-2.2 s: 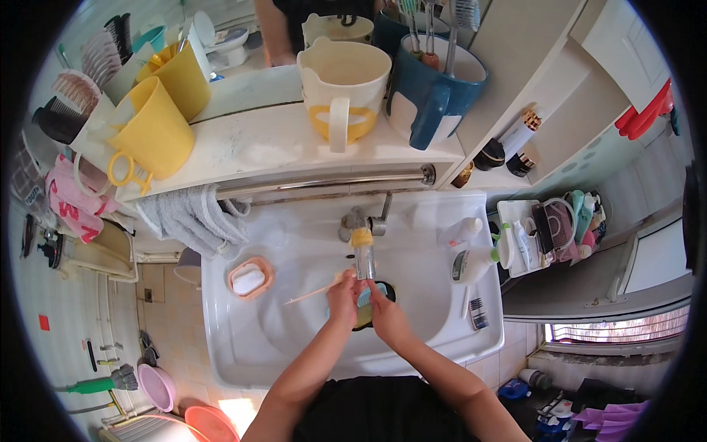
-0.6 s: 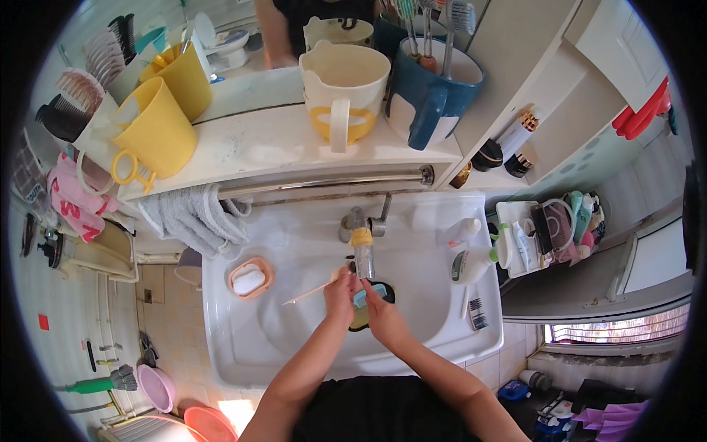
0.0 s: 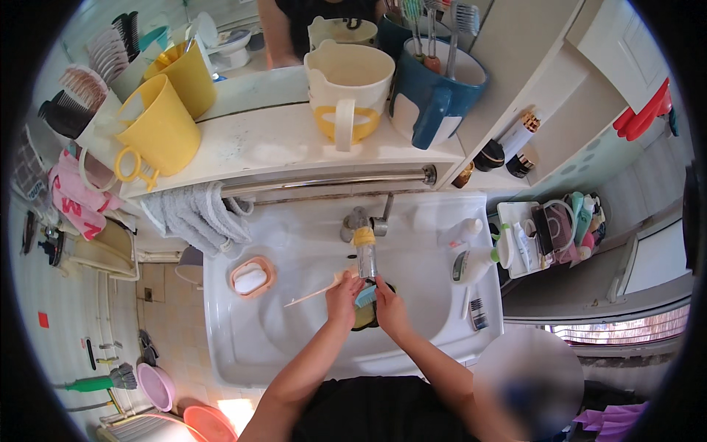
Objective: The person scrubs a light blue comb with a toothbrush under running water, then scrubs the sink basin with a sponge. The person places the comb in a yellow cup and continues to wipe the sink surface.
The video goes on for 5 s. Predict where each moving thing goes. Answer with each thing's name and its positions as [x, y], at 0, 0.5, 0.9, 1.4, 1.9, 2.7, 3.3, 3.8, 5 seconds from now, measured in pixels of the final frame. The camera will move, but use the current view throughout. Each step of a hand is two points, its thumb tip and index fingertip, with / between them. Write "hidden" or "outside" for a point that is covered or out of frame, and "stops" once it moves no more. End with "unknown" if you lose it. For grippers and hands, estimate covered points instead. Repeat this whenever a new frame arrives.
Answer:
peach rat-tail comb: [328, 287] [321, 287] [324, 287] [324, 286] [325, 285] [331, 286] [339, 285] [337, 279] [350, 276]
black toothbrush: [378, 287] [363, 287] [376, 286] [376, 285] [382, 286] [368, 289] [379, 288] hidden [371, 292]

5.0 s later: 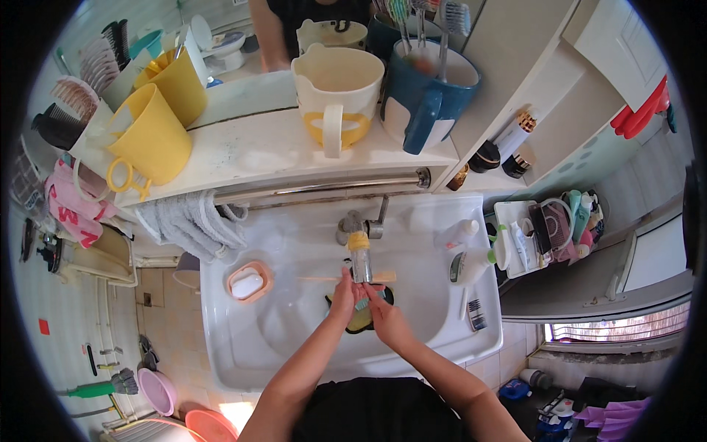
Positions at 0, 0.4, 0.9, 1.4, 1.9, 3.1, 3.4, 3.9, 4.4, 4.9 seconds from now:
peach rat-tail comb: [347, 278] [343, 278] [314, 282] [315, 289] [364, 270] [99, 303] [42, 247] hidden [99, 79] [51, 100]
black toothbrush: [368, 295] [377, 288] [387, 280] [361, 293] [403, 295] [345, 283] [292, 252] [148, 21] [139, 19] [253, 212]
left hand: [343, 269]/[362, 266] [341, 269]/[357, 266] [320, 268]/[338, 260] [344, 277]/[346, 270] [382, 272]/[386, 276] [99, 324]/[95, 313] [40, 275]/[34, 268] unknown
right hand: [372, 305]/[368, 286] [373, 301]/[371, 281] [385, 290]/[389, 272] [360, 270]/[358, 266] [397, 292]/[394, 287] [338, 291]/[331, 280] [289, 264]/[277, 249] [134, 34]/[134, 23] [122, 34]/[131, 22] [245, 252]/[219, 213]

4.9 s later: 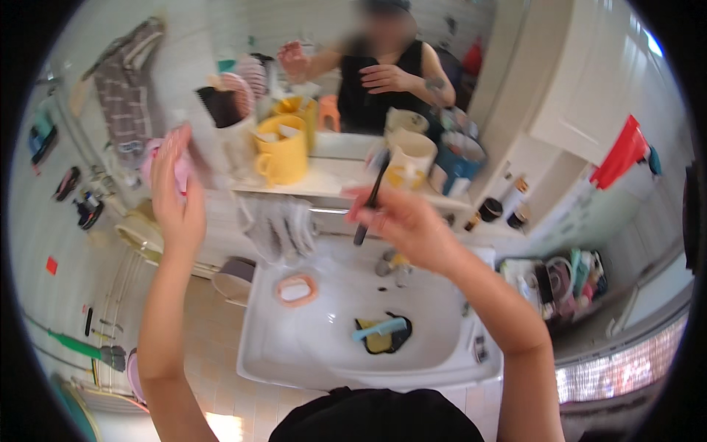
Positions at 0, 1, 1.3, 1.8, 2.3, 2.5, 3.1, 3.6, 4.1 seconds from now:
black toothbrush: [372, 199] [442, 346] [434, 340] [405, 315] [411, 319] [403, 303] [412, 310] [423, 279] [425, 278]
light blue comb: [380, 328] [384, 336] [373, 325] [382, 314] [381, 293] [368, 287] [383, 299] [395, 299] [397, 303]
left hand: [191, 179]/[188, 136] [378, 344]/[375, 336] [377, 324]/[376, 321] [382, 306]/[384, 297] [375, 291]/[376, 281] [359, 283]/[360, 274] [379, 297]/[383, 296] [388, 292]/[393, 297] [390, 299]/[393, 301]
right hand: [364, 217]/[350, 197] [437, 349]/[434, 341] [430, 343]/[426, 337] [399, 309]/[395, 309] [403, 310]/[400, 311] [395, 297]/[393, 299] [409, 304]/[407, 299] [414, 282]/[408, 277] [421, 288]/[416, 280]

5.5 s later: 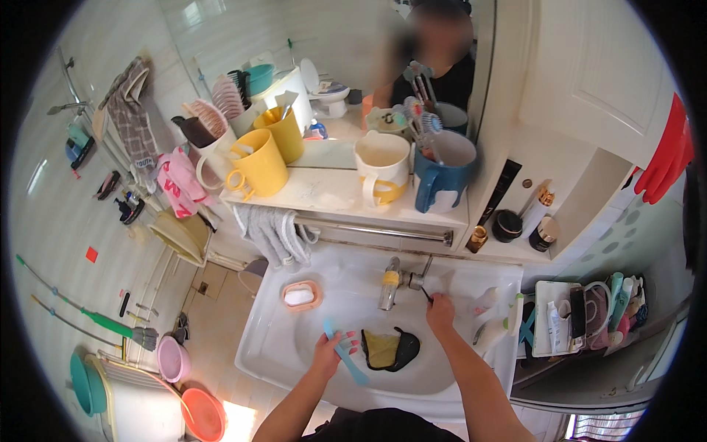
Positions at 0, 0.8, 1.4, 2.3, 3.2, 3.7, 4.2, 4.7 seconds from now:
black toothbrush: [430, 298] [367, 317] [322, 308] [316, 307] [333, 314] [336, 317] [346, 324] [320, 320]
light blue comb: [344, 352] [290, 335] [296, 322] [295, 320] [295, 327] [304, 336] [303, 321] [313, 324]
left hand: [338, 334]/[341, 332] [289, 320]/[295, 319] [293, 307]/[301, 310] [291, 306]/[299, 309] [298, 320]/[306, 312] [310, 325]/[321, 316] [307, 313]/[318, 305] [314, 314]/[323, 306]
right hand: [429, 306]/[431, 302] [370, 326]/[372, 319] [331, 319]/[323, 307] [325, 321]/[315, 309] [341, 332]/[331, 317] [344, 338]/[332, 321] [351, 345]/[344, 329] [330, 339]/[323, 321]

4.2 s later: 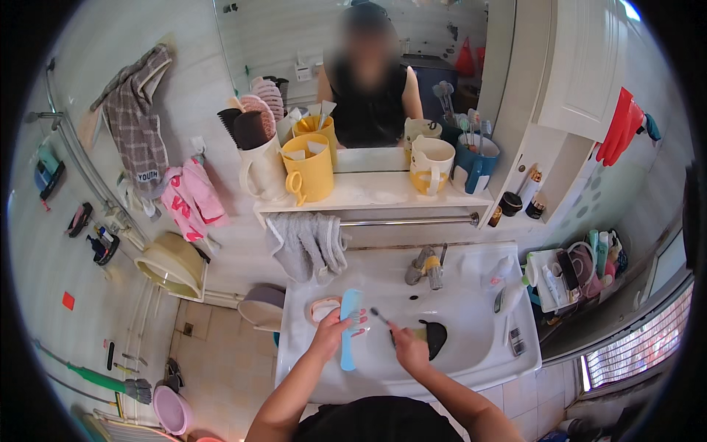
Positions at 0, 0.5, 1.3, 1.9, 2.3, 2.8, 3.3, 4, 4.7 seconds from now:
black toothbrush: [387, 322] [364, 323] [375, 312] [358, 324] [368, 320] [371, 321] [365, 325] [376, 333] [364, 325]
light blue comb: [348, 328] [357, 329] [356, 321] [348, 313] [348, 314] [346, 312] [349, 309] [338, 307] [351, 313]
left hand: [351, 318]/[358, 309] [356, 319]/[362, 310] [352, 313]/[355, 300] [338, 302]/[346, 295] [332, 300]/[338, 292] [328, 298]/[334, 290] [329, 296]/[333, 286] [316, 295]/[320, 287] [339, 299]/[343, 297]
right hand: [397, 340]/[387, 326] [377, 339]/[368, 322] [382, 331]/[378, 313] [374, 342]/[366, 325] [380, 341]/[370, 322] [381, 343]/[372, 326] [381, 346]/[373, 329] [392, 349]/[387, 333] [383, 340]/[373, 325]

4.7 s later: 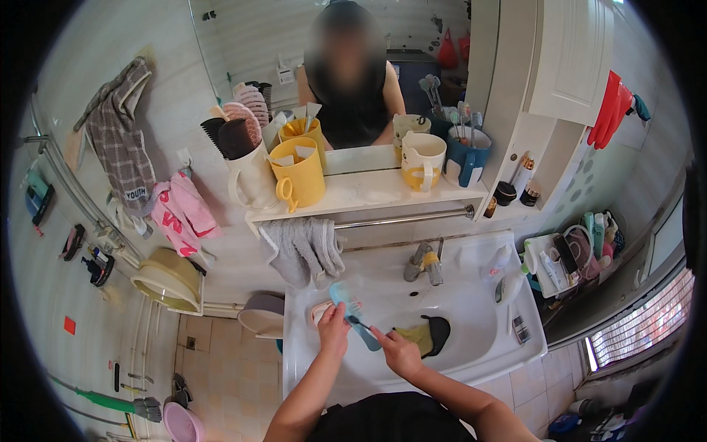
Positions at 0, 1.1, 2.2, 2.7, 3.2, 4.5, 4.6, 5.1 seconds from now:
black toothbrush: [368, 328] [374, 306] [405, 307] [390, 317] [376, 329] stops
light blue comb: [353, 317] [353, 328] [366, 326] [339, 325] [329, 324] [331, 317] [336, 318] [346, 315]
left hand: [340, 304]/[344, 302] [343, 303]/[363, 330] [366, 325]/[355, 319] [348, 315]/[353, 318] [343, 312]/[347, 311] [340, 311]/[344, 310] [344, 312]/[349, 312] [349, 313]/[362, 314]
right hand: [388, 341]/[377, 327] [388, 326]/[378, 311] [395, 319]/[397, 312] [390, 332]/[390, 316] [391, 348]/[378, 328] stops

